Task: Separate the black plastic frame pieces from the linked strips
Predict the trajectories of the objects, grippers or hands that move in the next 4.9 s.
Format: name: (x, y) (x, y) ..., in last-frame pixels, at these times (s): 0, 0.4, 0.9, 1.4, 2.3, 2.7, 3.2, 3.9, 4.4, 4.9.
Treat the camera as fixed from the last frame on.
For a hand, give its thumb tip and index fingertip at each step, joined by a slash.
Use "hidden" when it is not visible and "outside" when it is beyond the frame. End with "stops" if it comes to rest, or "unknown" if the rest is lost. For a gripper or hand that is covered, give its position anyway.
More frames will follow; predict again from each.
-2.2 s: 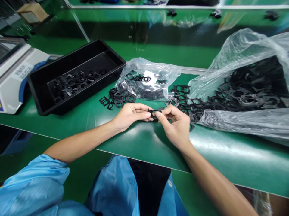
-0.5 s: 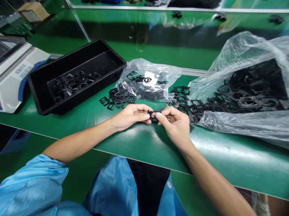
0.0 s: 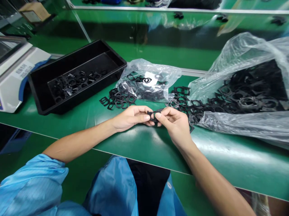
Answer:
left hand: (152, 118)/(153, 116) (152, 117)/(151, 115) (153, 117)/(151, 115) (153, 117)/(151, 115) (153, 115)/(151, 112) (152, 114)/(150, 113) (152, 115)/(149, 113) (152, 113)/(148, 111) (152, 112)/(148, 110) (152, 111)/(149, 110)
right hand: (153, 113)/(160, 119) (154, 113)/(160, 119) (154, 113)/(160, 119) (154, 113)/(160, 119) (153, 113)/(161, 119) (152, 115)/(157, 119) (151, 116)/(156, 119) (153, 114)/(154, 113) stops

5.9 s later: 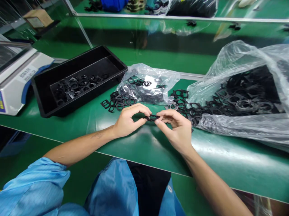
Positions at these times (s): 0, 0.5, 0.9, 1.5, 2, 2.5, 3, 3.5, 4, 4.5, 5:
left hand: (147, 117)/(148, 117) (150, 120)/(148, 119) (150, 118)/(149, 119) (150, 116)/(151, 114) (149, 116)/(153, 112) (150, 118)/(152, 116) (151, 119)/(153, 119) (151, 120)/(152, 119) (151, 120)/(152, 119) (152, 115)/(149, 115) (152, 117)/(150, 115)
right hand: (154, 118)/(156, 115) (147, 128)/(147, 118) (153, 119)/(151, 118) (154, 116)/(156, 116) (152, 116)/(155, 119) (151, 118)/(154, 121) (150, 119)/(152, 123) (151, 119)/(152, 123) (151, 119)/(152, 123) (153, 117)/(153, 117) (155, 117)/(155, 115)

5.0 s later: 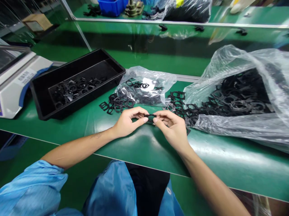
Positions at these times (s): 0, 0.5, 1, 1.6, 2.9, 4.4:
black plastic frame piece: (150, 118) (150, 119) (147, 120) (144, 115) hidden hidden
left hand: (149, 118)/(148, 116) (147, 119)/(148, 120) (146, 119)/(148, 118) (149, 116)/(140, 114) (128, 106)/(128, 107) (155, 119)/(156, 119)
right hand: (152, 118)/(153, 116) (153, 118)/(152, 119) (148, 127)/(148, 117) (147, 127)/(153, 105) (161, 116)/(159, 116) (162, 109)/(161, 116)

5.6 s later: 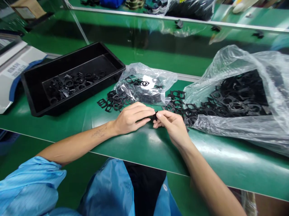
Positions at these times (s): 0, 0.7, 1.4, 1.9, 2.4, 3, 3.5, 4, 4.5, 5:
left hand: (149, 118)/(156, 114) (149, 118)/(155, 114) (149, 115)/(149, 111) (149, 114)/(147, 113) (148, 115)/(146, 113) (148, 115)/(145, 115) (149, 115)/(145, 116) stops
right hand: (155, 111)/(155, 118) (156, 111)/(155, 119) (152, 116)/(153, 116) stops

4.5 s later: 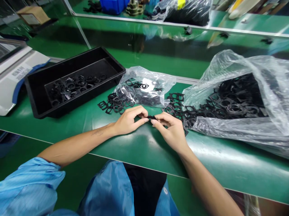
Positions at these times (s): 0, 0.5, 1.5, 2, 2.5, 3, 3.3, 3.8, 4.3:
left hand: (149, 118)/(145, 119) (149, 118)/(145, 119) (150, 119)/(145, 120) (150, 120)/(145, 120) (150, 119)/(145, 120) (150, 118)/(148, 116) (148, 120)/(150, 119) (144, 115)/(153, 114) (146, 115)/(149, 114)
right hand: (150, 119)/(152, 121) (151, 119)/(152, 123) (152, 117)/(153, 120) (152, 117)/(153, 120) (152, 117)/(153, 120) (152, 116)/(154, 119) (152, 119)/(148, 119) (149, 120)/(149, 123) (148, 122)/(150, 115)

